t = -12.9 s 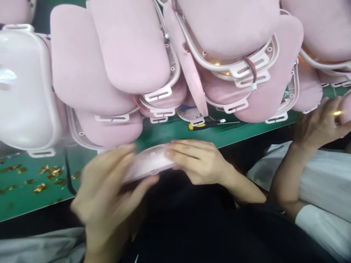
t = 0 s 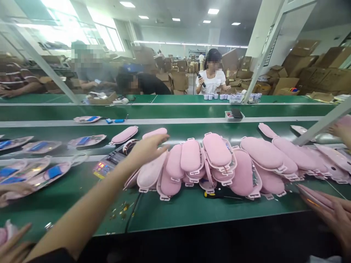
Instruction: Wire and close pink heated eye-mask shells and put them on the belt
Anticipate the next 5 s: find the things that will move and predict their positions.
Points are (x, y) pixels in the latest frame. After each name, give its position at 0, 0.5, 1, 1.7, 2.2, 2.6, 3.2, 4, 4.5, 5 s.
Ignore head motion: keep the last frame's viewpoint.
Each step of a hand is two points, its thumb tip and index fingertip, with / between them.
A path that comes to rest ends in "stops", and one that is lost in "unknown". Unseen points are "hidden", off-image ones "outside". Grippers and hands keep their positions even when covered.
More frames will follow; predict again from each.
pink eye-mask shell with padded cover: (155, 134) hidden hidden (186, 210) (178, 214) (176, 212) (177, 210) (172, 208) stops

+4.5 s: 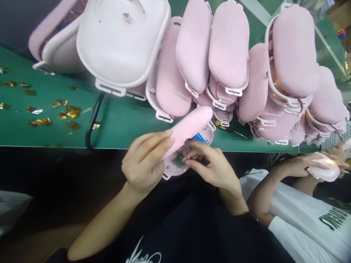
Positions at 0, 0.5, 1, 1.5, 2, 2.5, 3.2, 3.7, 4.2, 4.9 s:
pink eye-mask shell with padded cover: (185, 140) (185, 141) (185, 138) (184, 141) (186, 141) (185, 138) (187, 136) (194, 135) (200, 137) (194, 137)
left hand: (163, 145)/(176, 140) (162, 145)/(175, 139) (160, 145)/(174, 139) (164, 148)/(171, 142) (165, 148)/(176, 142) (169, 148)/(175, 142) (168, 151)/(176, 145) (178, 149)/(182, 143) (181, 150)/(189, 145) (178, 146)/(184, 139)
right hand: (185, 159)/(183, 145) (190, 157)/(177, 159) (175, 165)/(169, 165) (184, 161)/(178, 162) (185, 156)/(185, 156) (183, 158)/(185, 158) (185, 159)/(184, 158) (189, 154)/(189, 157) (195, 157)/(189, 156) (194, 157)/(187, 154)

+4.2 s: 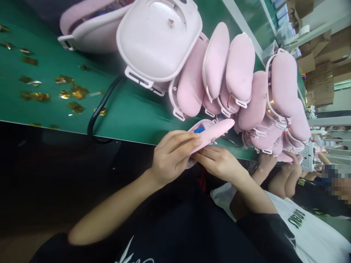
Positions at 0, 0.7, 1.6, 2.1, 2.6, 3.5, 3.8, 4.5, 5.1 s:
pink eye-mask shell with padded cover: (207, 137) (202, 137) (201, 135) (200, 134) (202, 137) (201, 141) (210, 142) stops
left hand: (192, 147)/(203, 142) (189, 143)/(199, 137) (188, 143)/(197, 137) (189, 143)/(197, 137) (186, 142)/(198, 136) (185, 145)/(197, 144) (191, 156)/(199, 156) (188, 153)/(196, 151) (192, 155)/(196, 154)
right hand: (198, 156)/(192, 155) (197, 156)/(190, 153) (195, 151)/(193, 152) (193, 150)/(194, 153) (198, 160)/(198, 158) (201, 147)/(196, 146) (200, 147)/(193, 143) (197, 144)/(187, 146) (193, 152)/(192, 150)

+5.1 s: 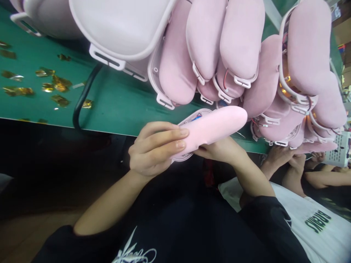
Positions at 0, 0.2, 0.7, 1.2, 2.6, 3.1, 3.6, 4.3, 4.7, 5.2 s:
pink eye-mask shell with padded cover: (206, 130) (205, 130) (206, 131) (206, 130) (202, 136) (202, 137) (201, 141) (197, 145) (193, 136) (197, 154)
left hand: (180, 148)/(184, 146) (179, 149)/(184, 146) (180, 149)/(185, 145) (180, 150)/(185, 146) (180, 153)/(176, 157) (182, 154)/(179, 159) (185, 159)/(191, 162) (184, 161)/(201, 169) (192, 166)/(184, 139) (194, 180)/(190, 159)
right hand: (189, 145)/(190, 143) (188, 145)/(186, 142) (190, 149)/(192, 147) (186, 144)/(189, 151) unknown

